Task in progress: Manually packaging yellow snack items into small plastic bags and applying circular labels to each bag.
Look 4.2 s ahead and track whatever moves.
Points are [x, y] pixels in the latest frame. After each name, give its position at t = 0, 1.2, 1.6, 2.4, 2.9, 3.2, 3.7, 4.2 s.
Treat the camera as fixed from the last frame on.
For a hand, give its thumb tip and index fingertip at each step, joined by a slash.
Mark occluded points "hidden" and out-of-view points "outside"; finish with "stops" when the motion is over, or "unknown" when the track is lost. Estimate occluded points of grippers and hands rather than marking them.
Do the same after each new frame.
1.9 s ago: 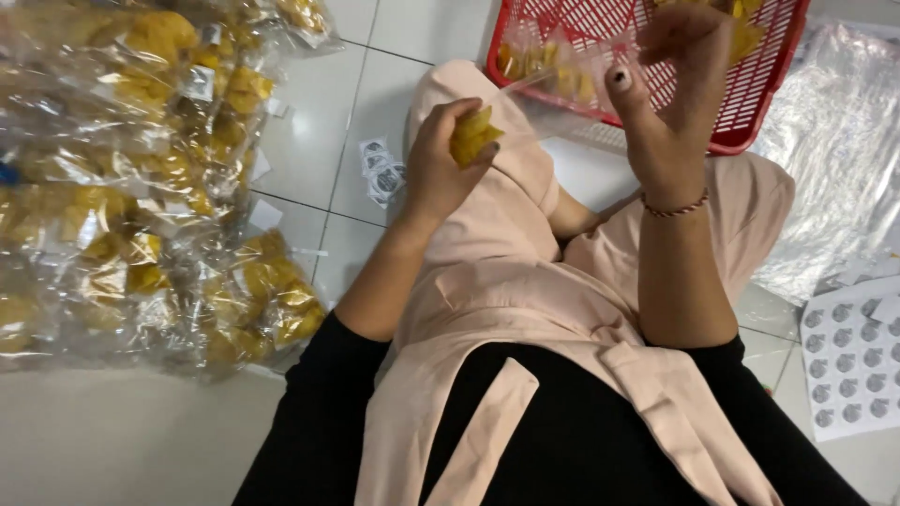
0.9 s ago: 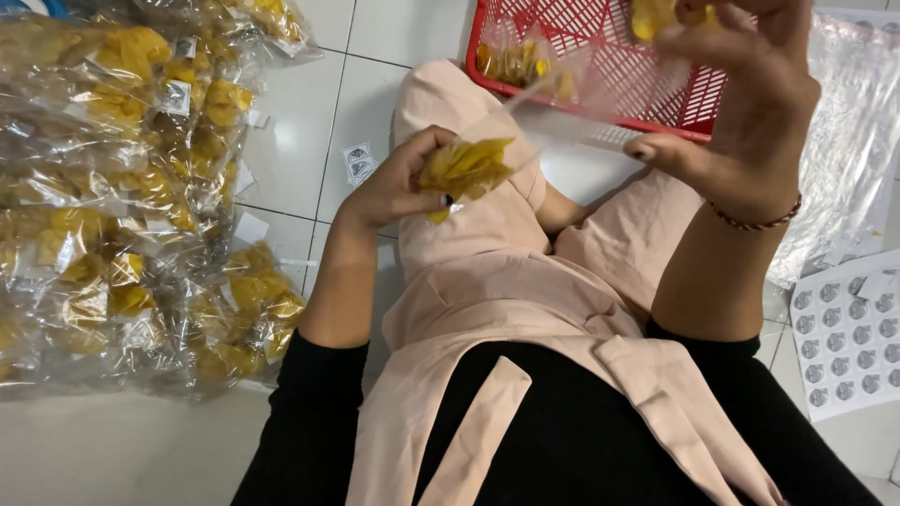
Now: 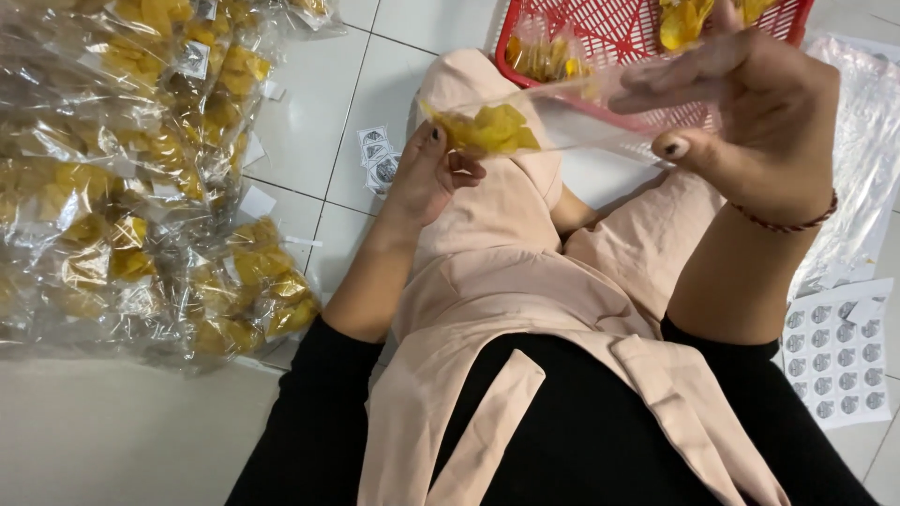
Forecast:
small clear bag of yellow chips: [520, 125] [548, 127] [564, 151] [564, 146] [568, 146] [575, 144] [566, 150] [523, 183]
white label with round logo: hidden hidden hidden hidden hidden [384, 162] [384, 117] [464, 99]
left hand: [438, 133]/[458, 122] [444, 127]/[464, 126] [397, 186]/[387, 164] [383, 166]/[386, 172] [394, 177]/[399, 175] [385, 170]/[388, 165] [374, 135]/[372, 134] [436, 111]/[437, 78]
right hand: [657, 153]/[679, 84] [582, 104]/[600, 75] [598, 107]/[598, 92] [619, 99]/[619, 85] [623, 100]/[620, 84] [627, 99]/[627, 85] [650, 80]/[674, 84] [572, 131]/[571, 113]

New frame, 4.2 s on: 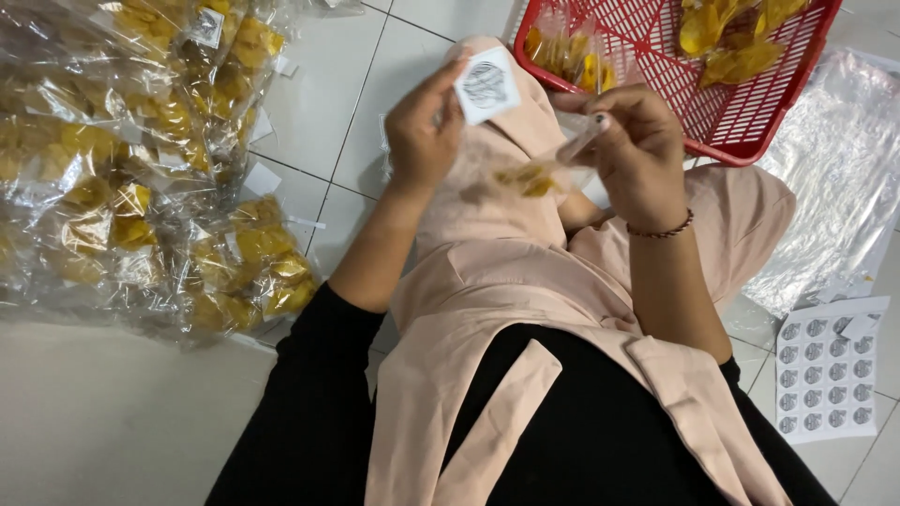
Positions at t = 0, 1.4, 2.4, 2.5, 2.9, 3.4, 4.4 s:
small clear bag of yellow chips: [541, 173] [485, 109] [488, 113] [493, 116] [506, 109] [507, 103] [514, 106]
white label with round logo: [485, 86] [711, 32] [556, 113] [548, 122] [577, 114] [569, 101] [564, 109]
left hand: [456, 96]/[461, 62] [492, 125]/[471, 71] [470, 126]/[471, 63] [474, 130]/[478, 65] [525, 137]/[442, 39] [481, 121]/[462, 66] [484, 107]/[464, 75]
right hand: [595, 123]/[596, 105] [711, 39]/[797, 2] [658, 147]/[588, 101] [593, 172]/[562, 126] [605, 118]/[598, 100] [585, 110]/[599, 90] [596, 104]/[601, 89]

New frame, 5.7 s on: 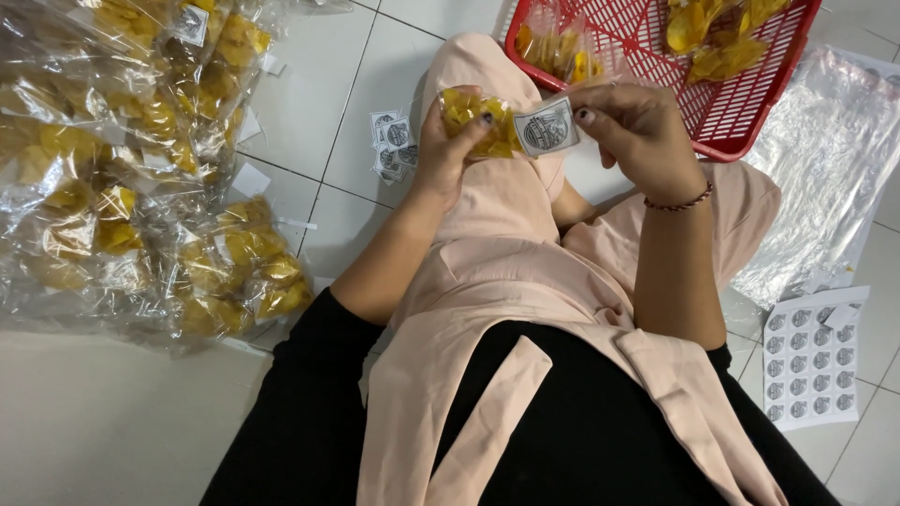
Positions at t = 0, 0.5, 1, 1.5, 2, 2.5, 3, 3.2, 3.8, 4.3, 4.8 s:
small clear bag of yellow chips: [503, 125] [506, 112] [508, 111] [500, 103] [502, 106] [504, 107] [506, 109] [506, 110] [505, 112] [483, 101] [518, 193]
white label with round logo: [546, 128] [549, 112] [549, 112] [536, 105] [536, 108] [533, 118] [530, 121] [532, 116] [527, 116] [456, 107] [509, 180]
left hand: [491, 125]/[478, 92] [435, 92]/[461, 63] [447, 93]/[465, 53] [441, 87]/[459, 49] [452, 94]/[469, 54] [457, 96]/[471, 55] [461, 101]/[476, 59] [461, 99]/[478, 63] [463, 103]/[477, 66] [407, 84]/[432, 63] [512, 149]/[531, 154]
right hand: [582, 124]/[569, 102] [596, 106]/[592, 88] [594, 110]/[603, 91] [585, 109]/[597, 91] [573, 104]/[591, 87] [570, 107]/[592, 88] [563, 110]/[586, 88] [574, 97]/[594, 82] [563, 105]/[586, 90] [793, 66]/[782, 80] [571, 195]/[563, 190]

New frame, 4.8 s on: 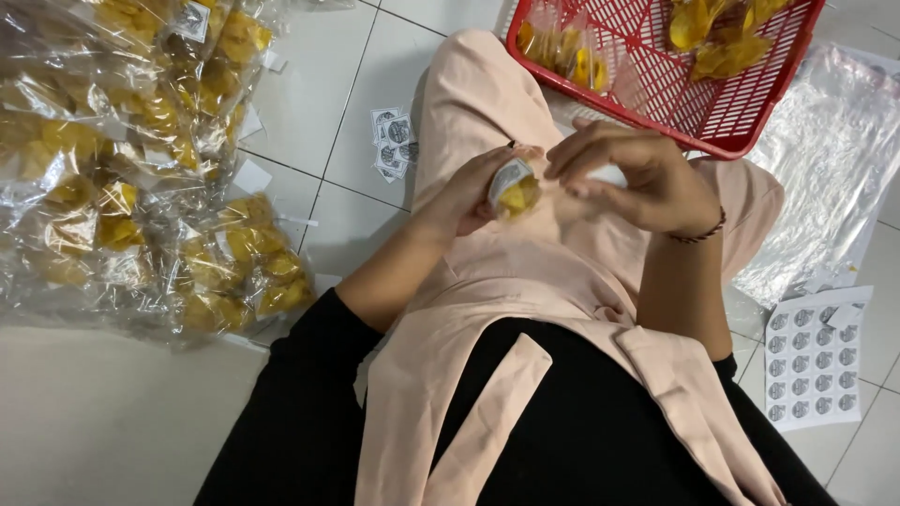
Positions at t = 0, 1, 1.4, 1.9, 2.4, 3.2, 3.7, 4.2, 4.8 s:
small clear bag of yellow chips: [517, 190] [516, 136] [536, 165] [676, 54] [613, 94] stops
white label with round logo: [508, 177] [511, 131] [588, 89] [660, 50] hidden hidden hidden hidden hidden
small clear bag of yellow chips: [730, 58] [730, 58] [730, 58] [730, 58] [730, 58] [730, 58] [730, 58] [732, 40] [743, 36]
left hand: [511, 145]/[530, 151] [488, 114]/[503, 118] [529, 142]/[549, 139] [513, 171]/[520, 155] [502, 184]/[509, 161] [504, 182]/[511, 160] [503, 186]/[510, 164] [499, 186]/[506, 164] [502, 187]/[513, 164]
right hand: [570, 193]/[562, 188] [557, 124]/[554, 111] [514, 178]/[513, 138] [666, 49]/[697, 20] [637, 76]/[622, 94] [611, 115]/[622, 92] [683, 114]/[682, 104] [740, 80]/[746, 62] [722, 62]/[729, 56]

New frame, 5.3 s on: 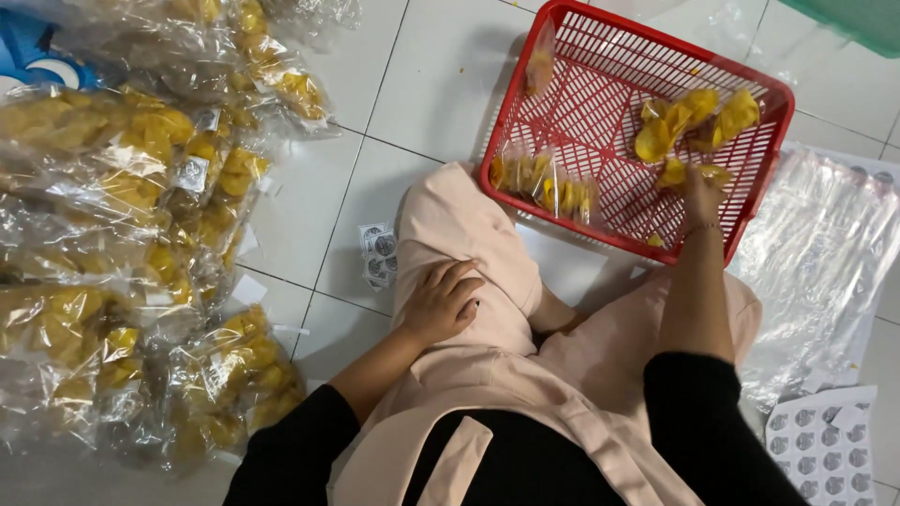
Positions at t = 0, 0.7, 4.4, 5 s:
small clear bag of yellow chips: [692, 176] [552, 273] [343, 324] [239, 405]
left hand: [476, 301]/[483, 281] [548, 278]/[547, 236] [494, 279]/[495, 231] [446, 282]/[423, 240]
right hand: [683, 152]/[698, 171] [540, 324]/[527, 302] [732, 151]/[708, 158] [486, 245]/[492, 243]

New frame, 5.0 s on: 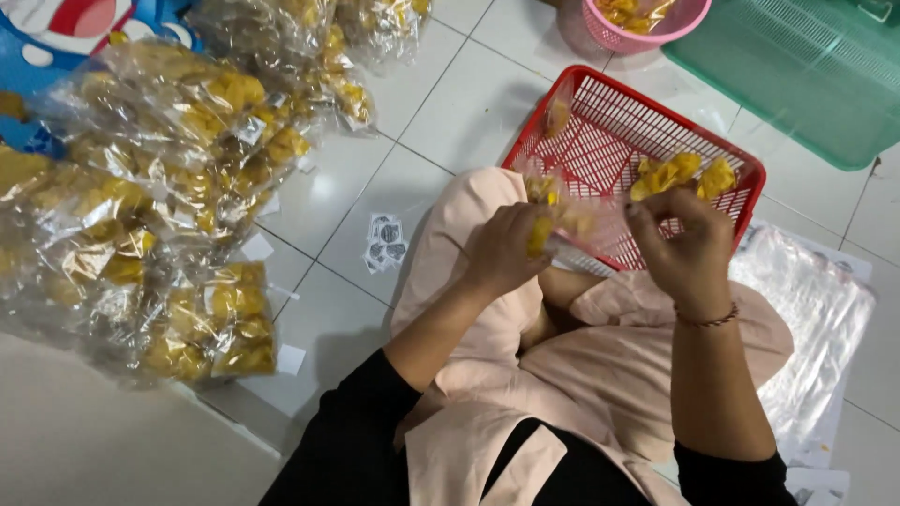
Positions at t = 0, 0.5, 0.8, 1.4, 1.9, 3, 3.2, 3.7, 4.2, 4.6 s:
small clear bag of yellow chips: [555, 229] [536, 254] [530, 261] [502, 252] [507, 256] [536, 280] [528, 283] [520, 278] [507, 291] [526, 286]
white label with round logo: hidden hidden hidden hidden hidden hidden hidden hidden [403, 231] [475, 249]
left hand: [550, 254]/[547, 210] [535, 265]/[535, 228] [528, 262]/[526, 231] [495, 254]/[495, 226] [508, 263]/[503, 233] [494, 270]/[490, 231] [417, 223]/[413, 206] [401, 242]/[394, 223] [397, 232]/[397, 227] [463, 251]/[472, 239]
right hand: [628, 213]/[635, 213] [631, 262]/[643, 240] [605, 268]/[632, 263] [578, 258]/[572, 260] [598, 257]/[638, 213] [509, 306]/[515, 278] [505, 309]/[509, 282] [501, 305]/[502, 289] [486, 319]/[487, 293] [499, 314]/[512, 265]

